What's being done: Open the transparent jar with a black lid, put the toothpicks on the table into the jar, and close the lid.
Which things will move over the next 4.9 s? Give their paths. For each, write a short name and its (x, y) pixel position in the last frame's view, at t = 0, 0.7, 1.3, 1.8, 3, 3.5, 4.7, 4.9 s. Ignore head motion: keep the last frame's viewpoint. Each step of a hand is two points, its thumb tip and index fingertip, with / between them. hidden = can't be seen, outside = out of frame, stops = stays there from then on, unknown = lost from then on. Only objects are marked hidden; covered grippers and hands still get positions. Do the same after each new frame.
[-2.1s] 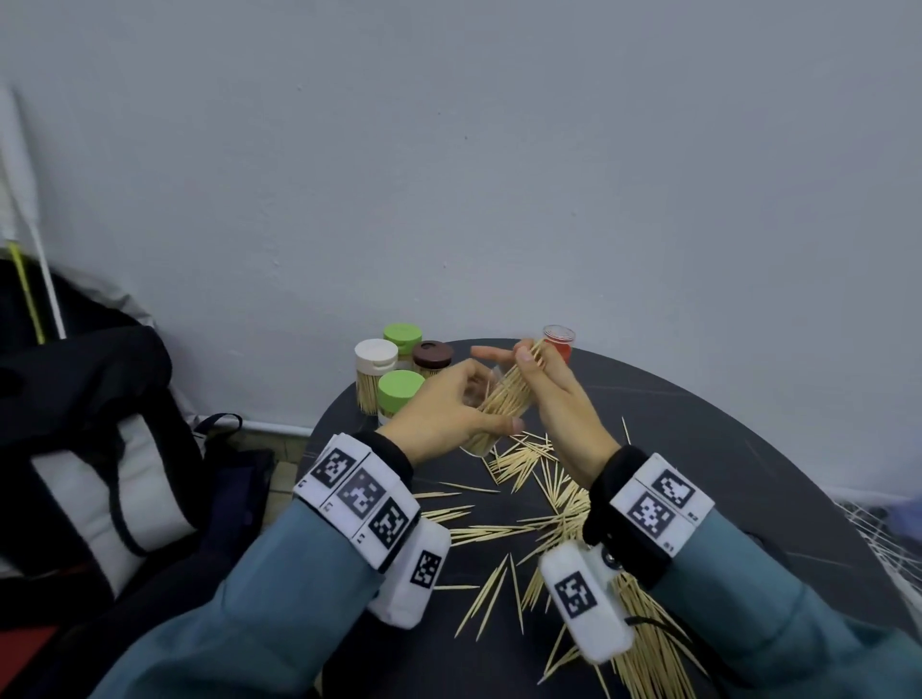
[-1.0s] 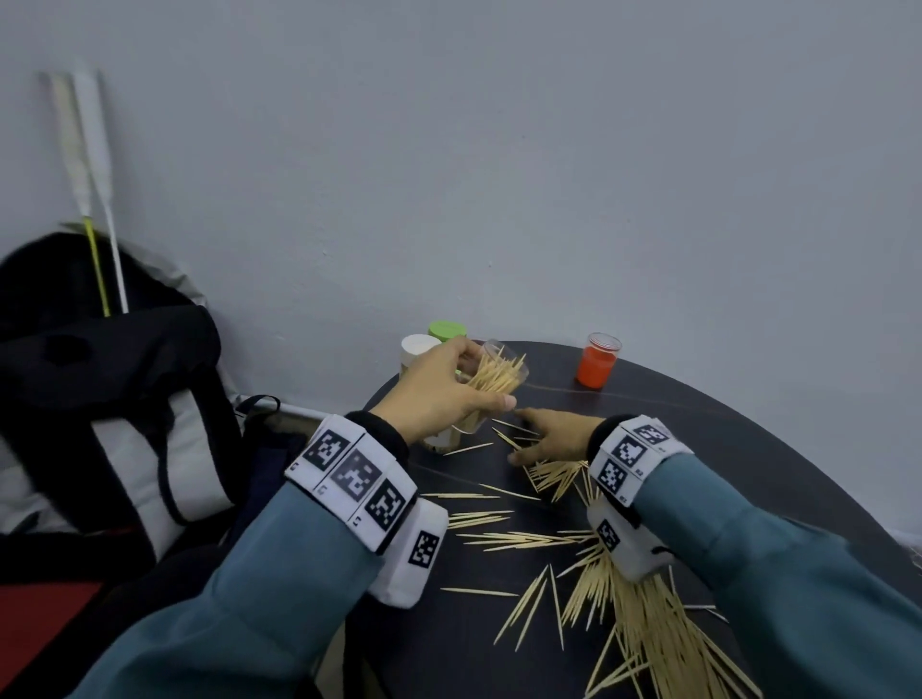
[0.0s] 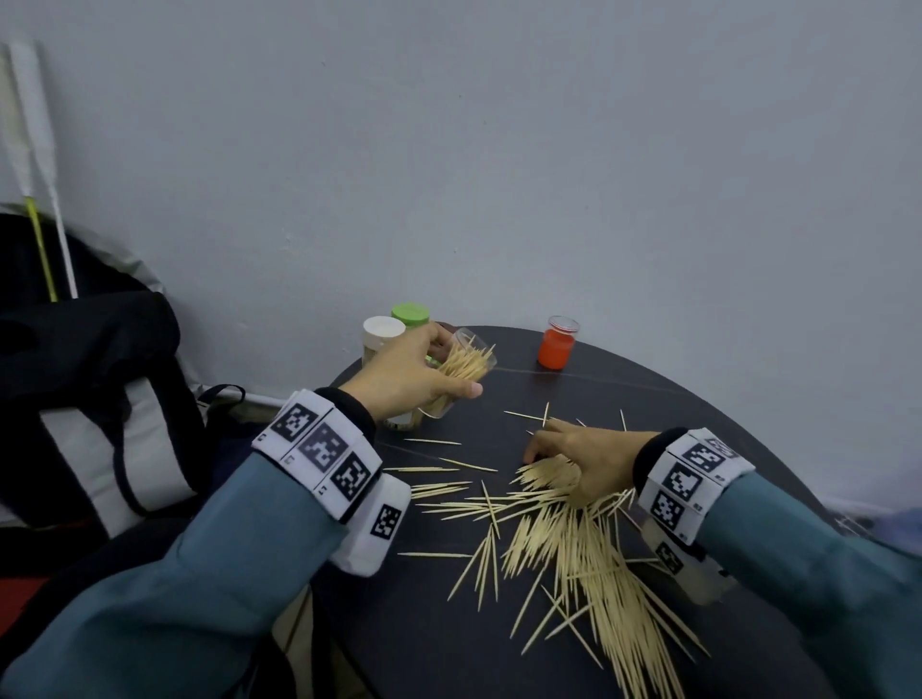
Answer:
transparent jar: (458, 369) (500, 378) (511, 381) (518, 385) (524, 384) (528, 386) (541, 394) (546, 396)
pile of loose toothpicks: (573, 540) (609, 553) (617, 521) stops
bunch of toothpicks: hidden (543, 480) (540, 451) (548, 431) (565, 339) (545, 359) hidden hidden
left hand: (486, 391)/(465, 352) (524, 401)/(505, 363) (538, 406)/(515, 366) (541, 408)/(522, 368) (565, 402)/(528, 371) (567, 405)/(548, 367) (561, 410)/(550, 377) (565, 414)/(556, 380)
right hand: (564, 498)/(525, 461) (560, 473)/(546, 460) (569, 467)/(545, 445) (562, 451)/(557, 442) (566, 319)/(553, 323) (561, 322)/(539, 340) (572, 358)/(549, 343) (577, 361)/(560, 353)

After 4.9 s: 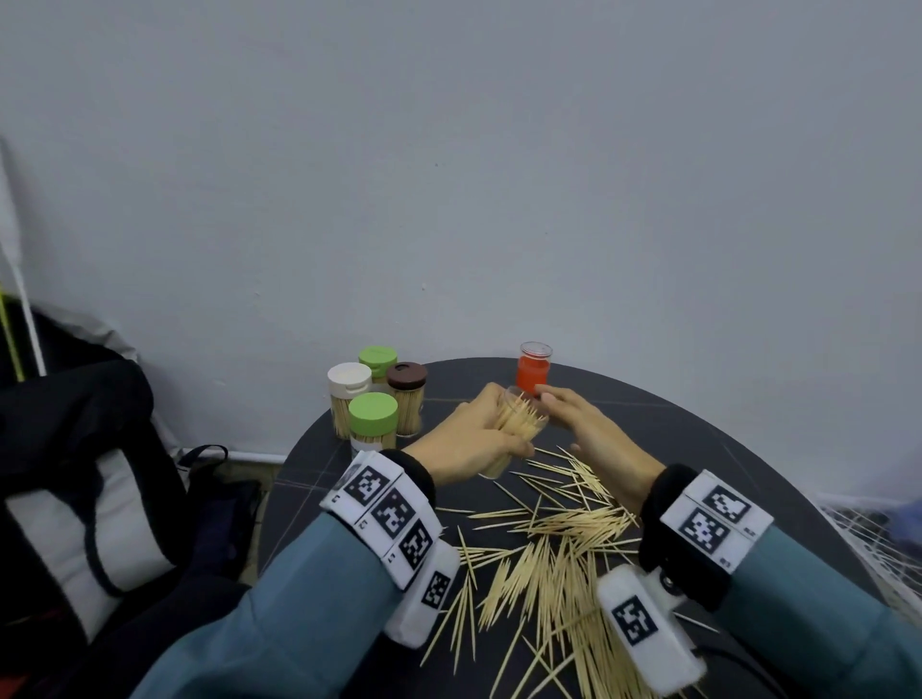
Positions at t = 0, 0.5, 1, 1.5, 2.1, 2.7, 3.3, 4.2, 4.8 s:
transparent jar: (513, 428) (515, 431) (521, 423) (517, 426) (519, 443) (506, 439) (508, 435) (509, 446) (498, 447)
pile of loose toothpicks: (559, 576) (559, 576) (559, 576) (571, 586) (543, 586) stops
bunch of toothpicks: hidden hidden hidden hidden (547, 516) (550, 503) (569, 475) (573, 362) (525, 405)
left hand: (534, 445)/(522, 410) (539, 454)/(532, 416) (544, 444)/(531, 409) (540, 446)/(527, 412) (541, 466)/(528, 430) (527, 463)/(515, 428) (529, 459)/(519, 421) (526, 477)/(517, 445) (530, 458)/(519, 430)
right hand: (539, 390)/(524, 382) (528, 403)/(514, 393) (580, 494)/(579, 454) (587, 539)/(555, 470) (576, 524)/(566, 502) (571, 500)/(566, 488) (585, 495)/(580, 484) (564, 346)/(559, 350) (523, 381)/(504, 376)

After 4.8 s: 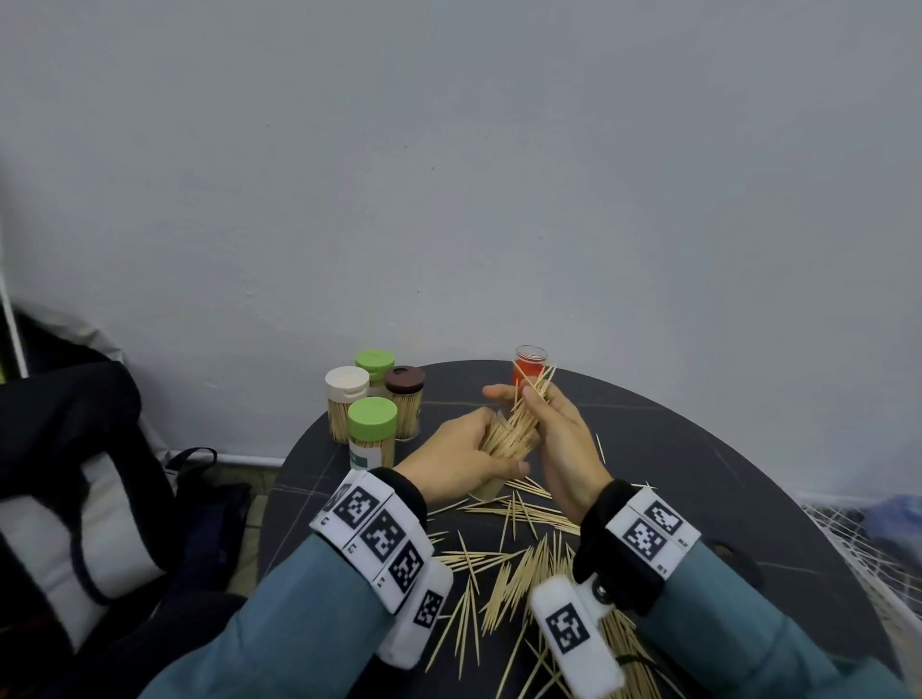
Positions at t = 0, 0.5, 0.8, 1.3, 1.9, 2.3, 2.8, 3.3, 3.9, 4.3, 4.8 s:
transparent jar: (498, 453) (504, 453) (505, 452) (507, 455) (507, 455) (507, 454) (498, 442) (475, 420) (482, 424) (479, 426) (496, 428)
bunch of toothpicks: (524, 411) (530, 423) (531, 426) (521, 436) (520, 436) (519, 436) hidden hidden hidden hidden hidden
left hand: (530, 463)/(519, 435) (537, 467)/(523, 439) (537, 466)/(522, 438) (538, 472)/(524, 444) (539, 472)/(524, 443) (537, 468)/(524, 438) (527, 460)/(510, 431) (496, 448)/(486, 399) (505, 456)/(491, 412) (500, 458)/(491, 412) (510, 458)/(498, 416)
right hand: (523, 387)/(504, 382) (534, 390)/(515, 376) (547, 406)/(522, 383) (523, 413)/(515, 350) (534, 387)/(509, 370) (542, 379)/(507, 376) (528, 397)/(509, 387) (499, 419)/(499, 415) (492, 414)/(502, 415) (490, 427)/(497, 430) (589, 442)/(601, 433)

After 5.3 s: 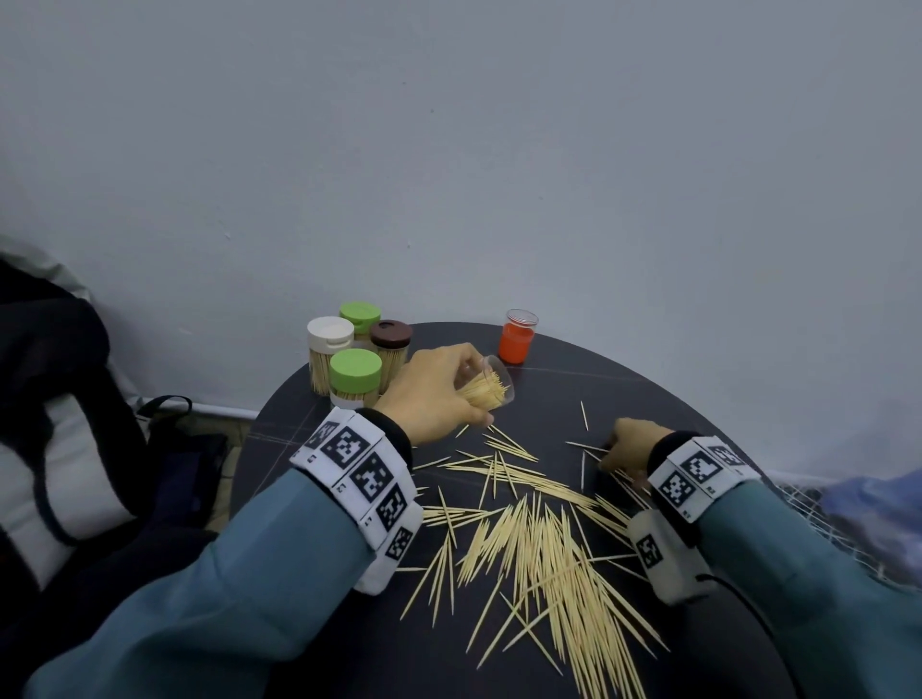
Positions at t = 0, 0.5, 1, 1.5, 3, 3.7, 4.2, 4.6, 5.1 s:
transparent jar: (486, 388) (485, 391) (471, 393) (464, 392) (488, 408) (485, 406) (452, 386) (435, 369) (470, 379)
pile of loose toothpicks: (545, 551) (547, 560) (555, 587) (561, 589) (500, 538) stops
bunch of toothpicks: hidden hidden hidden hidden (563, 463) (570, 354) (502, 288) (454, 319) (479, 348)
left hand: (497, 420)/(487, 374) (495, 423)/(487, 375) (481, 425)/(473, 378) (475, 429)/(466, 381) (498, 444)/(493, 397) (508, 427)/(494, 394) (483, 404)/(461, 375) (469, 373)/(448, 347) (499, 388)/(485, 357)
right hand: (598, 460)/(612, 447) (533, 480)/(530, 465) (542, 604)/(544, 485) (570, 659)/(551, 488) (575, 488)/(566, 482) (569, 323)/(555, 328) (495, 276)/(486, 273) (454, 298)/(442, 301) (480, 295)/(472, 329)

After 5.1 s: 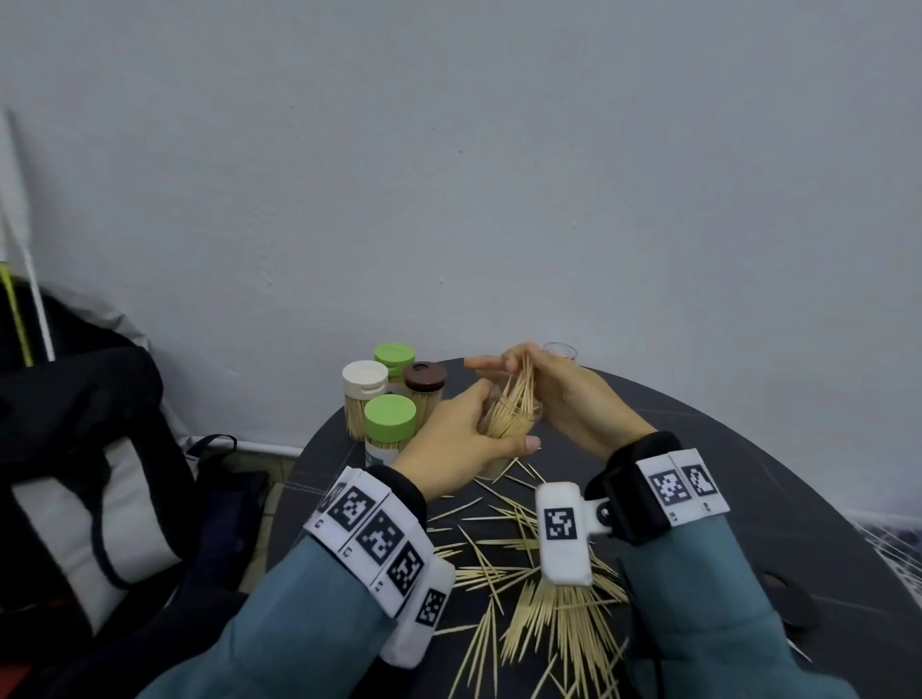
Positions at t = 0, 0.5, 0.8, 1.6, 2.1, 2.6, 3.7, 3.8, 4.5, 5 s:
transparent jar: (507, 427) (493, 423) (481, 417) (467, 418) (451, 406) (464, 419) (449, 419) (450, 418) (447, 423) (468, 427)
pile of loose toothpicks: (547, 598) (547, 598) (547, 598) (547, 598) (547, 598) (548, 608) outside stops
bunch of toothpicks: hidden hidden hidden hidden hidden hidden (477, 564) (471, 562) (493, 529) (543, 462)
left hand: (538, 436)/(523, 402) (528, 433)/(507, 402) (513, 432)/(491, 401) (499, 446)/(484, 402) (481, 432)/(461, 393) (498, 447)/(470, 413) (480, 448)/(454, 409) (480, 448)/(456, 408) (476, 450)/(452, 410) (499, 457)/(477, 421)
right hand: (515, 339)/(508, 375) (506, 366)/(470, 386) (501, 387)/(491, 377) (489, 389)/(478, 390) (531, 453)/(497, 442) (537, 525)/(526, 499) (497, 580)/(486, 537) (494, 567)/(486, 534) (538, 529)/(509, 516) (549, 479)/(543, 493)

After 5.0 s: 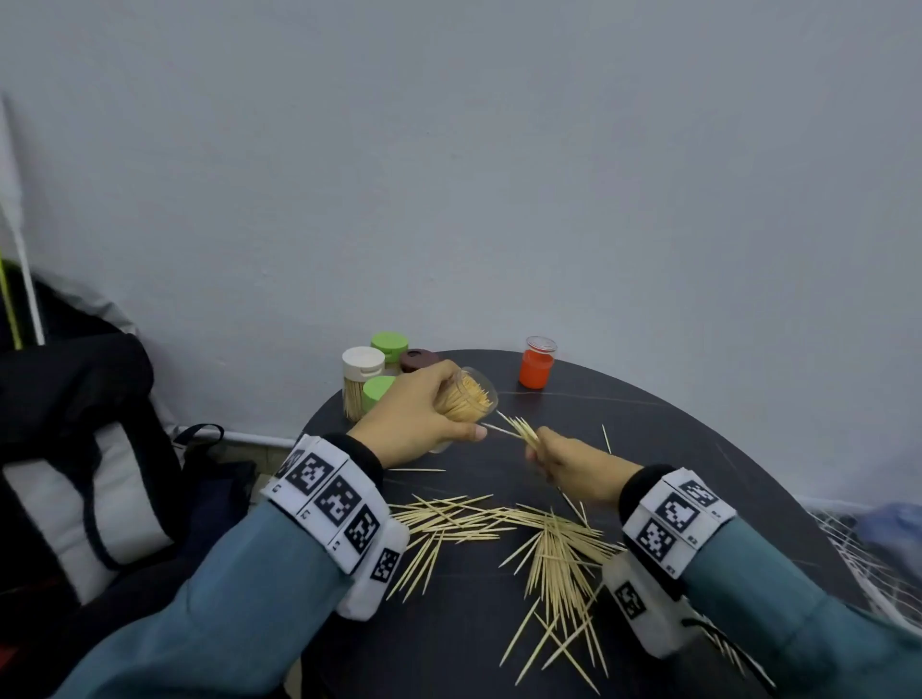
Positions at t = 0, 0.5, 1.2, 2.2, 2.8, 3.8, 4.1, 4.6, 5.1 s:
transparent jar: (464, 401) (479, 421) (493, 423) (404, 393) (342, 398) (407, 397) (419, 401) (432, 404) (467, 410)
pile of loose toothpicks: (555, 555) (555, 555) (555, 555) (555, 555) (442, 533) (548, 553) (558, 565) stops
bunch of toothpicks: (529, 437) (547, 309) (511, 403) hidden hidden hidden hidden hidden hidden
bunch of toothpicks: hidden hidden hidden hidden (410, 517) (483, 513) (471, 512) (483, 506) (546, 462)
left hand: (491, 428)/(472, 395) (513, 436)/(490, 415) (528, 435)/(511, 409) (435, 411)/(420, 381) (374, 414)/(359, 379) (434, 419)/(415, 390) (449, 424)/(428, 398) (460, 426)/(438, 400) (498, 433)/(478, 409)
right hand: (534, 452)/(529, 464) (536, 307)/(518, 305) (530, 360)/(506, 375) (439, 505)/(442, 433) (401, 531)/(387, 496) (491, 548)/(486, 478) (484, 520)/(482, 493) (505, 509)/(508, 497) (522, 452)/(529, 465)

